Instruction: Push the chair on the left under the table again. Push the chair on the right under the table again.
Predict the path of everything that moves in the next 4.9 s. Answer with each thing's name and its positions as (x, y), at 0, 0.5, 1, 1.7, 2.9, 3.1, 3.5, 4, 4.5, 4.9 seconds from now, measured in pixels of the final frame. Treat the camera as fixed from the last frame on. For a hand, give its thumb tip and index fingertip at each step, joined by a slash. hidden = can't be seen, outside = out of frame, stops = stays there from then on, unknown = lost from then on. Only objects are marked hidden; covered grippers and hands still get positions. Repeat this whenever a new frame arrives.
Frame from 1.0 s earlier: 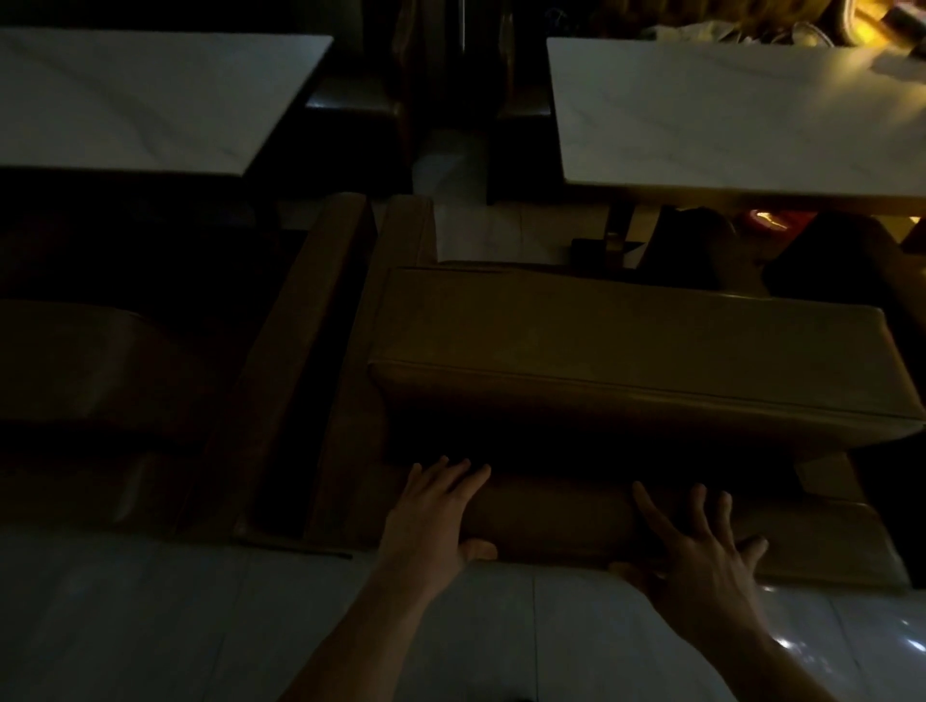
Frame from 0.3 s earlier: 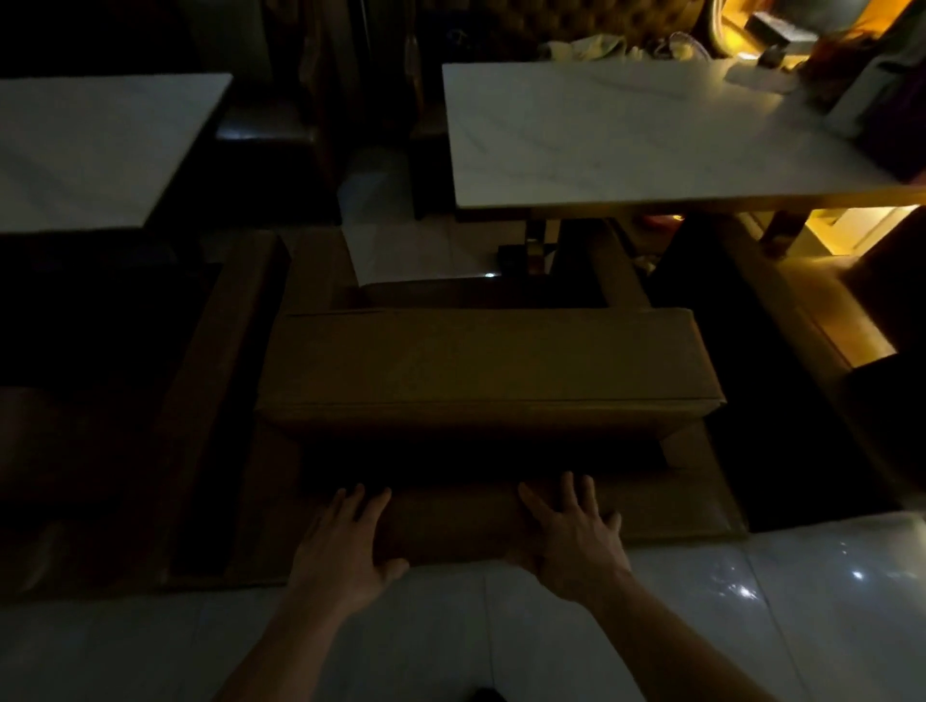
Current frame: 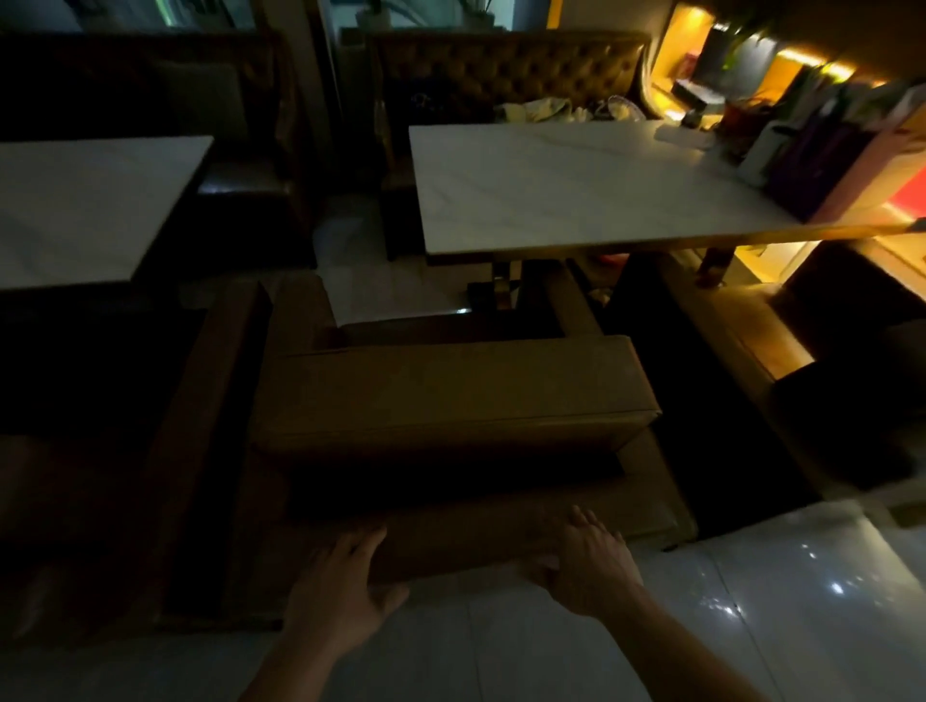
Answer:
brown leather armchair: (810, 376) (810, 376) (810, 376) (810, 376) outside outside outside outside outside outside
left hand: (409, 582)/(384, 521) (489, 595)/(460, 512) (830, 631)/(740, 499) outside outside outside outside outside outside outside/(885, 447)
right hand: (520, 563)/(535, 507) (628, 626)/(660, 535) outside outside outside outside outside outside outside outside

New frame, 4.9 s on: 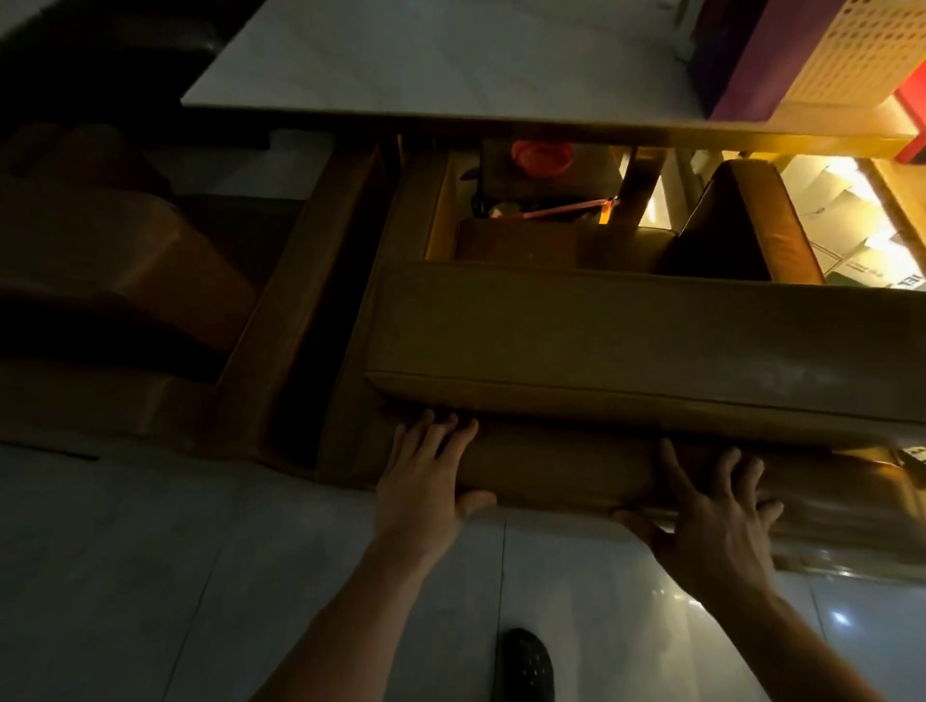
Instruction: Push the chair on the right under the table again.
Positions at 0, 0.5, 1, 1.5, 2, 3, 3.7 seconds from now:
brown leather armchair: (637, 355) (634, 328) (629, 344) (624, 333) (615, 332) (630, 332) (629, 327)
left hand: (496, 490)/(471, 419) (501, 456)/(473, 388) (487, 477)/(461, 406) (493, 463)/(468, 393) (489, 463)/(467, 395) (491, 462)/(470, 391) (488, 492)/(470, 413)
right hand: (621, 509)/(667, 440) (620, 472)/(667, 406) (607, 499)/(658, 432) (610, 486)/(660, 417) (607, 484)/(663, 417) (614, 475)/(662, 416) (617, 515)/(670, 434)

